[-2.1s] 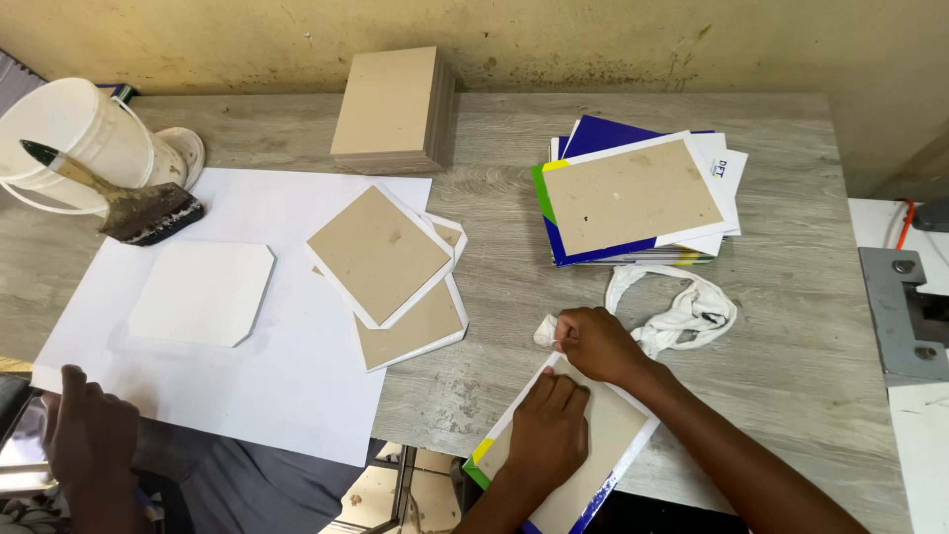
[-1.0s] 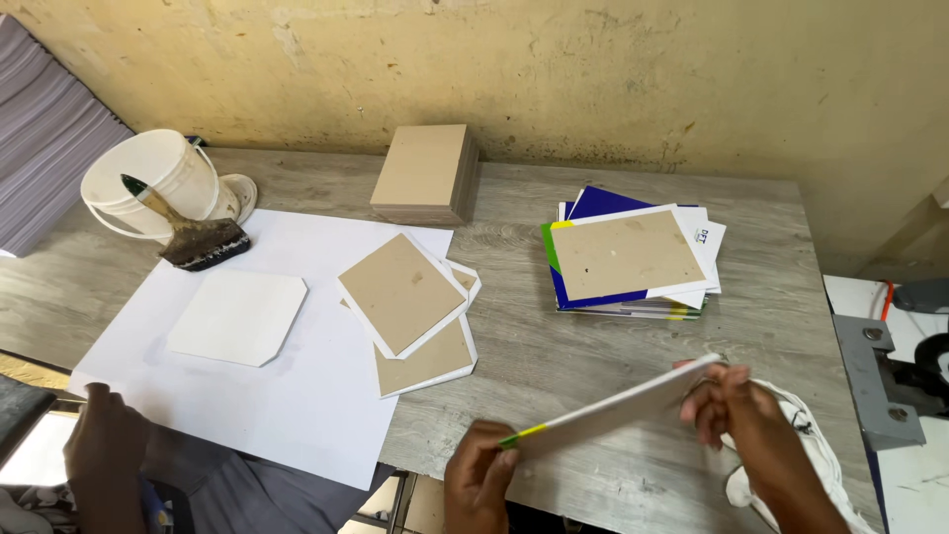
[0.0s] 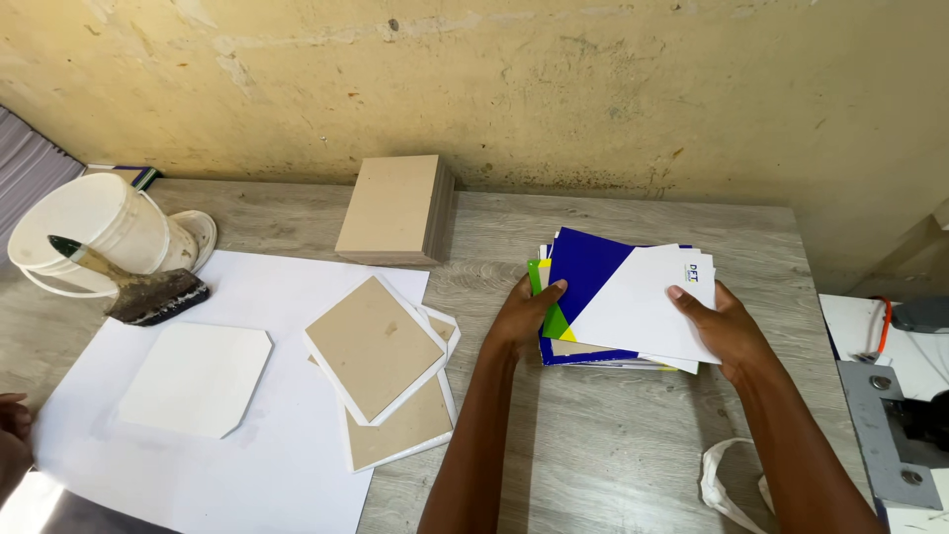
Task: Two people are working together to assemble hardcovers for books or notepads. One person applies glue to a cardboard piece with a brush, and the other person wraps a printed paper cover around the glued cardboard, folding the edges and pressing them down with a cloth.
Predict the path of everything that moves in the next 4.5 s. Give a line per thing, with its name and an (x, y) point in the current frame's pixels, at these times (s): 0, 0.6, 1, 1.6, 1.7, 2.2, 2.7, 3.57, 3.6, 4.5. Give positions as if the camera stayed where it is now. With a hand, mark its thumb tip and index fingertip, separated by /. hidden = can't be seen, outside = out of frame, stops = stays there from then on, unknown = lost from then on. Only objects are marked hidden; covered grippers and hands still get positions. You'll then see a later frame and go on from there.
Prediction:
cardboard with printed cover: (630, 300) (653, 433) (607, 533) (601, 519) (603, 519) (608, 443) (634, 302) (626, 304) stops
stack of printed hardcovers: (623, 319) (640, 412) (608, 509) (601, 497) (603, 497) (609, 424) (635, 324) (626, 323) stops
left hand: (570, 282)/(571, 276) (562, 425)/(525, 354) outside/(480, 432) (517, 484)/(515, 466) (526, 495)/(516, 459) (543, 472)/(528, 410) (490, 375)/(479, 362) (325, 401)/(314, 422) (331, 398)/(307, 427) (335, 373)/(337, 365)
right hand: (670, 286)/(681, 287) (701, 445)/(705, 423) outside/(694, 424) (646, 522)/(676, 439) (650, 527)/(674, 438) (666, 462)/(668, 425) (721, 307)/(743, 364) (478, 422)/(474, 423) (475, 419)/(471, 423) (451, 288)/(459, 302)

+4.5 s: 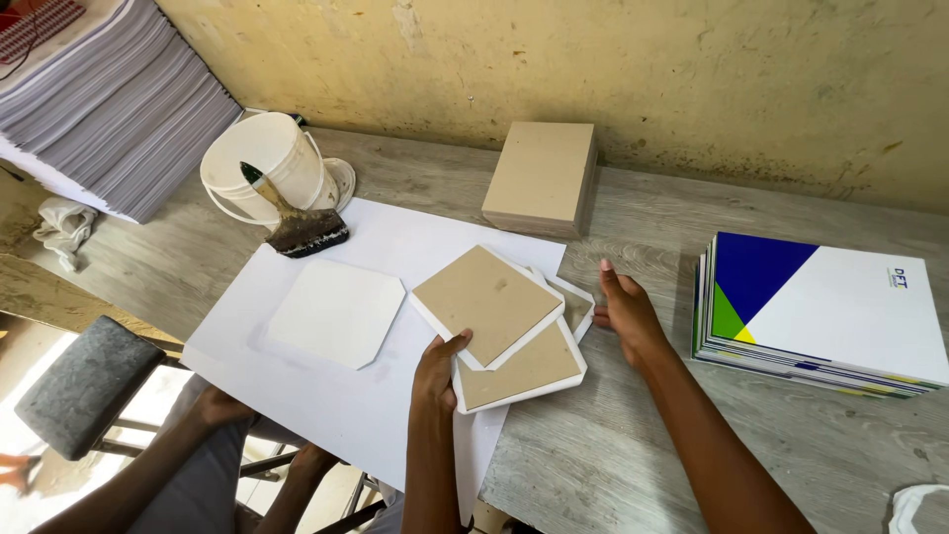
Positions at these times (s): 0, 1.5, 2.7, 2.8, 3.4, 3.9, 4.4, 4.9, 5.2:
white cloth rag: (919, 509) (919, 509) (939, 487) (945, 487) outside (853, 452) outside outside outside
cardboard with printed cover: (569, 306) outside outside outside outside outside outside outside outside
pair of white-edged cardboard pieces: (495, 323) (526, 343) stops
left hand: (473, 328)/(468, 322) (659, 477)/(668, 469) outside/(766, 524) outside/(767, 523) outside/(734, 475) outside/(707, 493) outside outside outside
right hand: (606, 260)/(601, 278) outside/(773, 506) outside outside outside (671, 428)/(661, 437) outside outside outside

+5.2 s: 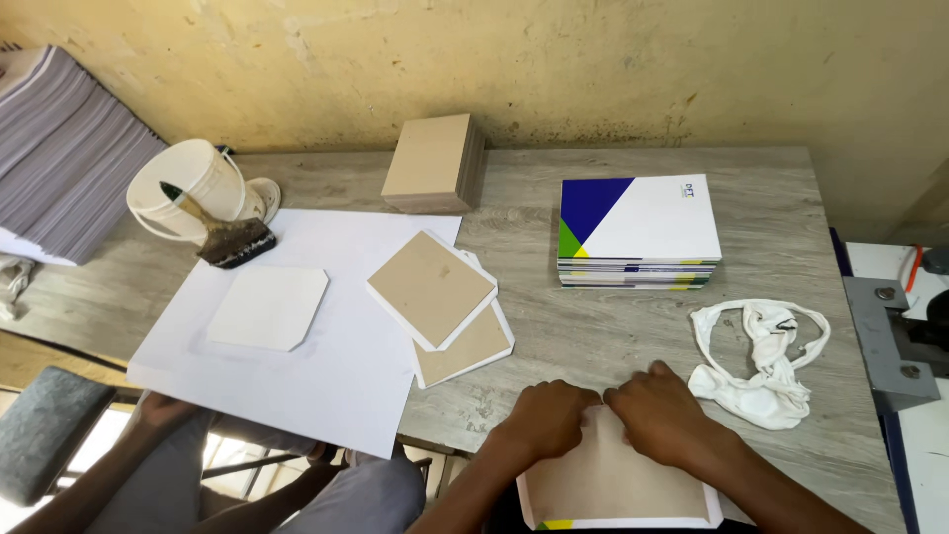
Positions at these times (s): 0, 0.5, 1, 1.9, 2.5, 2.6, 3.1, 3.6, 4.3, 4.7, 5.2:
white cloth rag: (764, 363) (764, 363) (761, 334) (699, 334) (660, 295) (635, 290) (706, 356) (749, 373) stops
cardboard with printed cover: (615, 467) (607, 428) (607, 433) (605, 433) (603, 422) (605, 422) (609, 430) (604, 450) (621, 484) (635, 497) (653, 503)
left hand: (574, 420)/(593, 417) (548, 369)/(565, 352) (620, 421)/(638, 389) (614, 418)/(618, 385) (587, 403)/(583, 369) (576, 401)/(579, 380) (572, 410)/(579, 389) (614, 495)/outside (570, 420)/(573, 434) (566, 439)/(572, 448) (576, 435)/(588, 437)
right hand: (628, 434)/(623, 415) (655, 420)/(659, 377) (716, 401)/(710, 371) (689, 426)/(676, 437) (612, 374)/(604, 384) (583, 359)/(573, 365) (702, 462)/(713, 460) (600, 368)/(599, 366) (590, 429)/(591, 451) (597, 445)/(610, 466) (607, 443)/(607, 464)

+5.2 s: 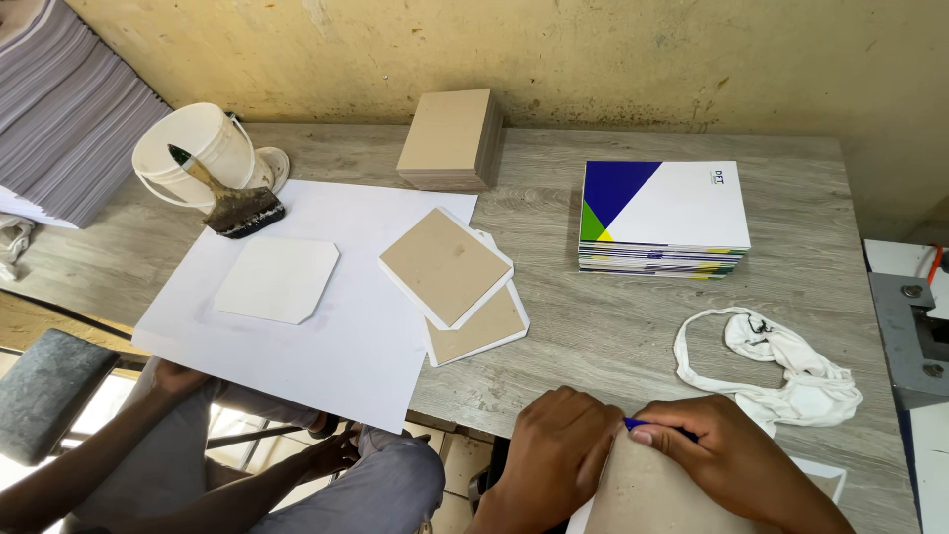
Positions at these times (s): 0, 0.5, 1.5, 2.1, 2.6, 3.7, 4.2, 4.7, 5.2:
cardboard with printed cover: (682, 494) (699, 503) (670, 471) (606, 434) (572, 481) (589, 427) (601, 452) (604, 438) (583, 442)
left hand: (606, 424)/(618, 426) (627, 430)/(621, 447) (557, 371)/(617, 403) (572, 406)/(588, 402) (590, 444)/(587, 442) (527, 343)/(524, 382) (566, 362)/(563, 383) (601, 381)/(579, 337) (621, 391)/(640, 369)
right hand: (632, 432)/(631, 453) (640, 441)/(658, 466) (678, 385)/(701, 420) (688, 381)/(658, 372) (618, 430)/(621, 435) (679, 374)/(659, 400) (657, 383)/(648, 394) (657, 391)/(658, 362) (632, 439)/(652, 405)

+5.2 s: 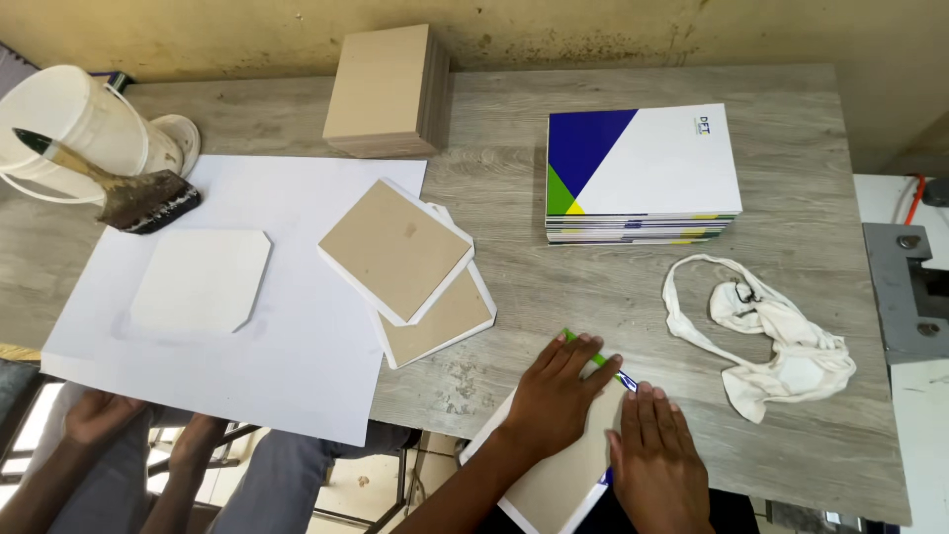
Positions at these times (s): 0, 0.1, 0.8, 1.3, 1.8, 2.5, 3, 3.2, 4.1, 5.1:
white cloth rag: (774, 341) (774, 341) (669, 292) (668, 297) (668, 297) (668, 297) (668, 297) (668, 297) (665, 291) (735, 324)
cardboard with printed cover: (556, 441) (555, 435) (550, 429) (563, 428) (565, 426) (563, 428) (563, 429) (563, 430) (552, 417) (555, 415)
left hand: (596, 384)/(617, 359) (586, 389)/(619, 363) (577, 392)/(605, 369) (636, 385)/(643, 383) (642, 371)/(629, 379) (638, 369)/(643, 378) (635, 367)/(640, 378) (635, 368)/(641, 379) (620, 402)/(640, 364) (638, 377)/(643, 373)
right hand: (608, 430)/(630, 393) (619, 451)/(629, 416) (640, 352)/(644, 327) (661, 413)/(659, 401) (652, 384)/(658, 393) (658, 381)/(652, 385) (667, 373)/(659, 395) (660, 379)/(655, 391) (669, 346)/(663, 326) (716, 388)/(711, 375)

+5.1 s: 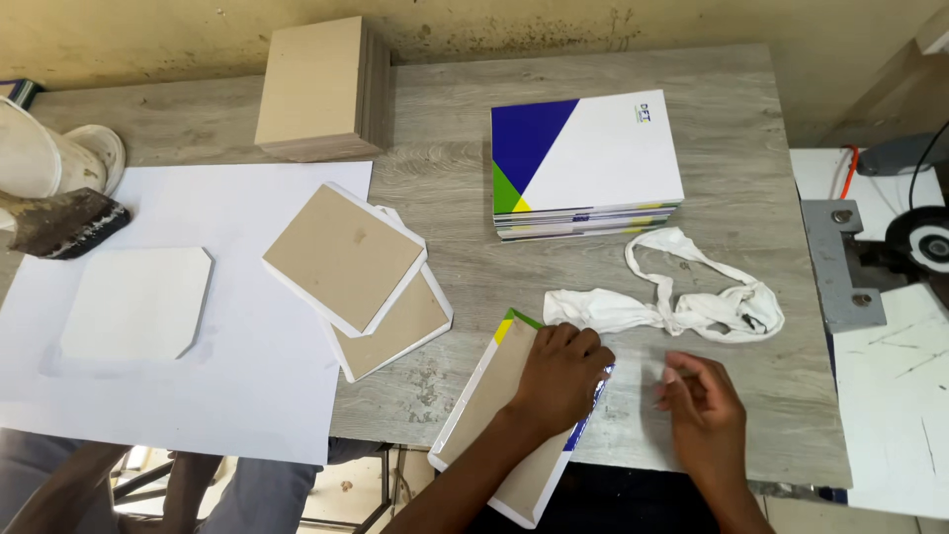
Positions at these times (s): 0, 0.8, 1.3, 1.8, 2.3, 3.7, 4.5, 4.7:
white cloth rag: (685, 304) (685, 304) (685, 304) (685, 304) (685, 304) (635, 296) (631, 300) (635, 310)
left hand: (598, 367)/(603, 363) (589, 357)/(601, 355) (592, 350)/(600, 354) (600, 349)/(600, 354) (596, 349)/(598, 355) (593, 385)/(586, 366) (594, 396)/(555, 322) (591, 390)/(558, 318)
right hand: (671, 371)/(666, 358) (624, 369)/(611, 373) (613, 362)/(608, 367) (613, 364)/(607, 364) (619, 359)/(607, 365) (568, 329)/(569, 334) (582, 344)/(583, 352) (596, 336)/(598, 342)

